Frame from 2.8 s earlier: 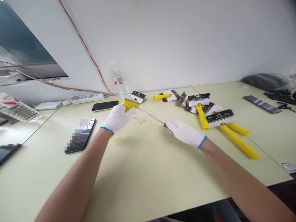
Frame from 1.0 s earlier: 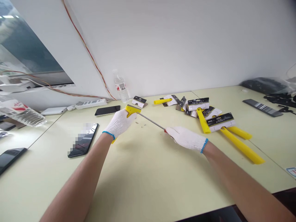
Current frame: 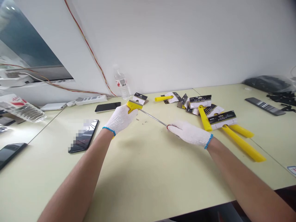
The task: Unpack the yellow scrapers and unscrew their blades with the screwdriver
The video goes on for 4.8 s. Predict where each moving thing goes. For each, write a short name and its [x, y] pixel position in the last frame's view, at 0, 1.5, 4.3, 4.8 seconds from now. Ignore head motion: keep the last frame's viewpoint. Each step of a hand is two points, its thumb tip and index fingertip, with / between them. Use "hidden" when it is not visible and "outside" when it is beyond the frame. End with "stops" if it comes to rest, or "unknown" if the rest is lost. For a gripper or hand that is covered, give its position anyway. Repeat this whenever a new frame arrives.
red-handled screwdriver: [166, 126] [167, 125] [179, 120] [179, 120]
yellow scraper: [130, 110] [130, 110] [132, 115] [136, 114]
left hand: [137, 112]/[132, 116] [140, 110]/[137, 108] [140, 114]/[138, 118] [139, 114]/[138, 116]
right hand: [169, 127]/[171, 133] [167, 129]/[173, 134] [141, 110]/[144, 117] unknown

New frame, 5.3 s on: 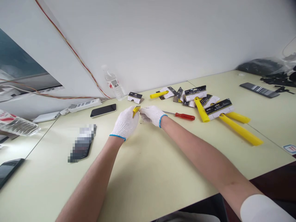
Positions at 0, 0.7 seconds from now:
yellow scraper: [134, 114] [126, 122]
left hand: [136, 113]/[138, 111] [136, 115]/[135, 118]
right hand: [134, 113]/[137, 113] [140, 110]/[139, 110]

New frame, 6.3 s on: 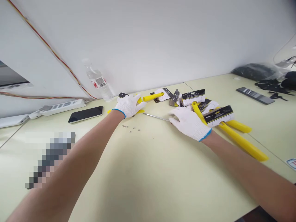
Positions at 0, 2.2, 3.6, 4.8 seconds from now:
red-handled screwdriver: [167, 120] [182, 134] stops
yellow scraper: [153, 97] [120, 124] [137, 145] [94, 104]
black and white cardboard sleeve: [162, 94] [133, 98] [141, 123] [133, 134]
left hand: [146, 102]/[140, 101] [132, 111]/[130, 123] [131, 121]/[129, 127] [64, 87]/[63, 91]
right hand: [170, 117]/[169, 116] [148, 115]/[148, 106] [138, 131]/[139, 134] [145, 130]/[143, 129]

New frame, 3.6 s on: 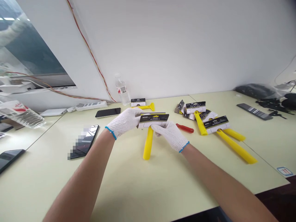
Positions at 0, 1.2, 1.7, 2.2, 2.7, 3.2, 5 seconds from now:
red-handled screwdriver: [178, 126] [178, 126] [178, 126] [178, 126] [178, 122] [166, 128] [165, 128]
yellow scraper: [149, 136] [124, 104] [135, 113] [146, 118] [130, 125] [132, 129] [130, 130]
black and white cardboard sleeve: [154, 121] [147, 129] [169, 100] stops
left hand: [148, 118]/[145, 122] [109, 92]/[107, 94] [124, 96]/[123, 101] [151, 110]/[150, 117] [136, 116]/[136, 124] [137, 122]/[139, 117] [137, 121]/[137, 114]
right hand: [151, 126]/[151, 129] [156, 125]/[154, 126] [151, 123]/[151, 121] [148, 128]/[148, 134] [177, 125]/[181, 128] [165, 131]/[171, 137] [168, 128]/[173, 135]

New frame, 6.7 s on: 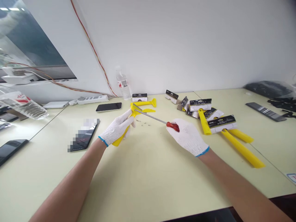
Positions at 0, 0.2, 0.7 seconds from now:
red-handled screwdriver: [167, 124] [165, 129] [166, 130]
right hand: [168, 126]/[171, 131] [166, 128]/[169, 139] [167, 129]/[169, 138]

